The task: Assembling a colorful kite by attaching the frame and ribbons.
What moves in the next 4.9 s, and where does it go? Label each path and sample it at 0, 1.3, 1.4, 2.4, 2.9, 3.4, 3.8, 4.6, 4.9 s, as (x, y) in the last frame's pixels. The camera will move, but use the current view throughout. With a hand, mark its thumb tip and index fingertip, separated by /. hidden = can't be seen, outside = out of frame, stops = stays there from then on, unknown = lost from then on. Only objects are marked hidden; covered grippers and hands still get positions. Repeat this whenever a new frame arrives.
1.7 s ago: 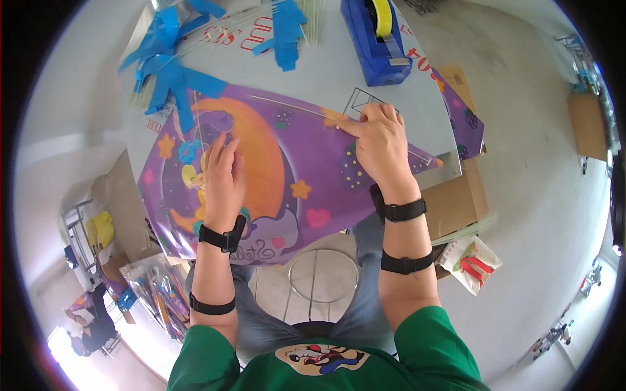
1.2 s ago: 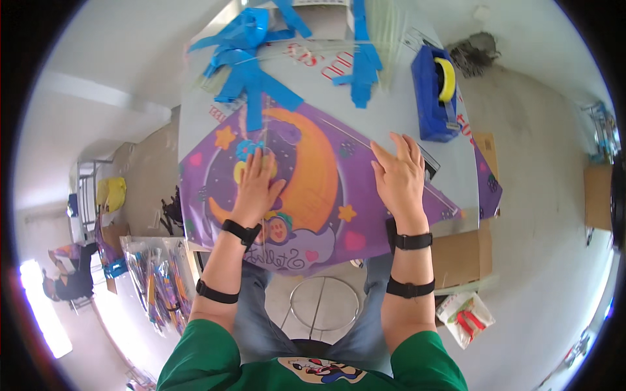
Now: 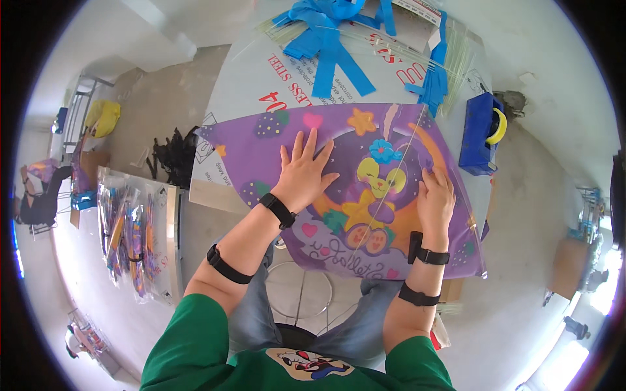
purple cartoon kite sail: (352, 188) (369, 188) (369, 188) (376, 185) (368, 187) (352, 181) (353, 184) (333, 179) (333, 179)
thin white kite rod: hidden hidden hidden hidden hidden hidden (392, 39) (302, 128) (305, 131)
right hand: (423, 185)/(426, 172) (429, 181)/(433, 172) (429, 184)/(432, 176) (442, 186)/(445, 178) (428, 65)/(426, 63) (410, 61)/(410, 57) (422, 59)/(420, 58) (339, 133)/(332, 127) (380, 138)/(380, 123)

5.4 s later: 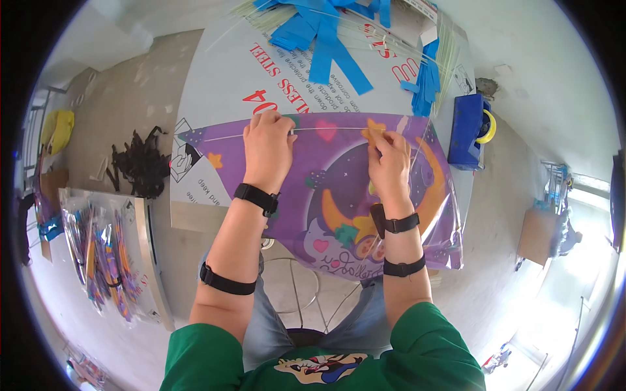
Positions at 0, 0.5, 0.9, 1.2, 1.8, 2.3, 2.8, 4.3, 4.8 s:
thin white kite rod: (291, 129) (282, 124) (281, 123) (280, 122) (281, 123) stops
left hand: (291, 139)/(292, 128) (278, 133)/(280, 124) (277, 131)/(278, 121) (277, 130)/(276, 117) (288, 131)/(287, 123) stops

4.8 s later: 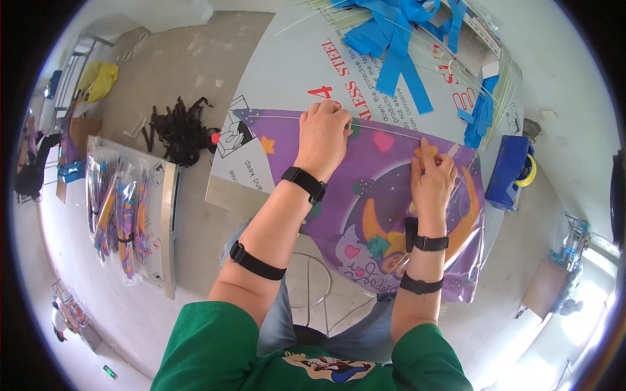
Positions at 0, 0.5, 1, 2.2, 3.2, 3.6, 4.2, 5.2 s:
thin white kite rod: (342, 123) (338, 121) (336, 121) (342, 123) (361, 126) (378, 126) stops
thin white kite rod: hidden hidden hidden (432, 51) (488, 105) (441, 222) (456, 150) (447, 267)
left hand: (346, 131)/(346, 125) (341, 131)/(343, 122) (341, 131)/(342, 120) (348, 118)/(351, 107) (400, 141)/(402, 134) (449, 227)/(449, 227) (397, 199)/(404, 190) (462, 259)/(456, 260)
right hand: (418, 164)/(425, 143) (415, 162)/(425, 143) (413, 162)/(423, 141) (459, 84)/(458, 80) (502, 169)/(503, 169) (437, 250)/(442, 244) (503, 182)/(499, 184) (447, 300)/(442, 301)

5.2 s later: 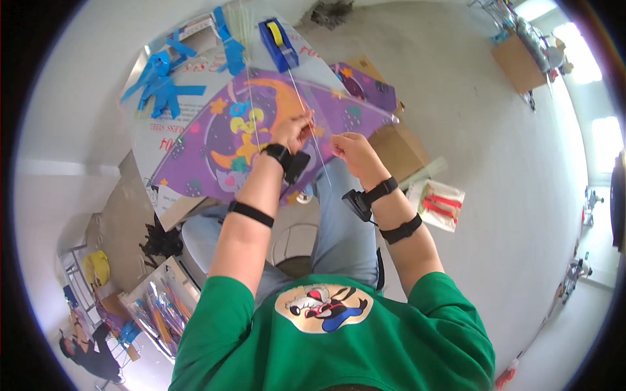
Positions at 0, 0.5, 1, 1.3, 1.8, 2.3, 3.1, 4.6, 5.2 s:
thin white kite rod: (310, 127) (309, 116) (314, 113) (311, 108) (311, 106) (302, 121) (193, 57) hidden hidden
left hand: (309, 111)/(310, 117) (310, 105)/(310, 109) (313, 102)/(312, 106) (311, 96)/(312, 101) (310, 95)/(311, 99) (302, 107)/(302, 112) (204, 64)/(198, 62) (150, 164)/(146, 159) (137, 189)/(137, 187)
right hand: (331, 140)/(332, 145) (333, 153)/(333, 157) (335, 157)/(335, 162) (334, 157)/(335, 160) (335, 155)/(335, 161) (343, 156)/(340, 159) (346, 166)/(345, 168) (323, 154)/(321, 151) (223, 85)/(223, 86)

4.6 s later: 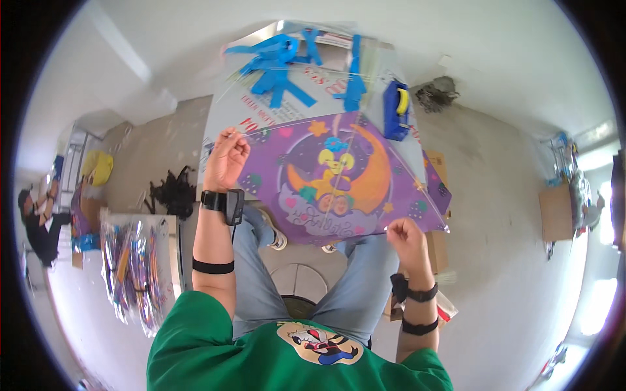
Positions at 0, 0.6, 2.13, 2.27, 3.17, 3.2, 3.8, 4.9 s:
thin white kite rod: (269, 128) (270, 131) (273, 141) stops
left hand: (237, 137)/(234, 129) (196, 143)/(197, 141) (211, 150)/(208, 150) stops
right hand: (390, 233)/(391, 231) (339, 116)/(338, 117) (332, 119)/(334, 118) (334, 119)/(337, 117) (330, 121)/(335, 119) stops

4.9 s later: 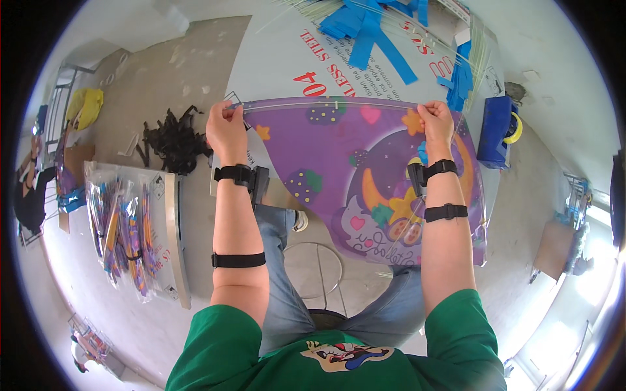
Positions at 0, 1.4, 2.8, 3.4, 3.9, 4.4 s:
thin white kite rod: (330, 103) (330, 103) (332, 100) (349, 99) (351, 99) (344, 99)
left hand: (239, 110)/(231, 105) (241, 109)/(228, 105) (236, 105)/(228, 100) (291, 97)/(285, 86) (303, 95)/(296, 85) (303, 97)/(300, 91)
right hand: (419, 106)/(425, 105) (418, 106)/(423, 106) (423, 106)/(431, 106) (508, 162)/(506, 161) (505, 157)/(504, 157) (496, 163)/(496, 161)

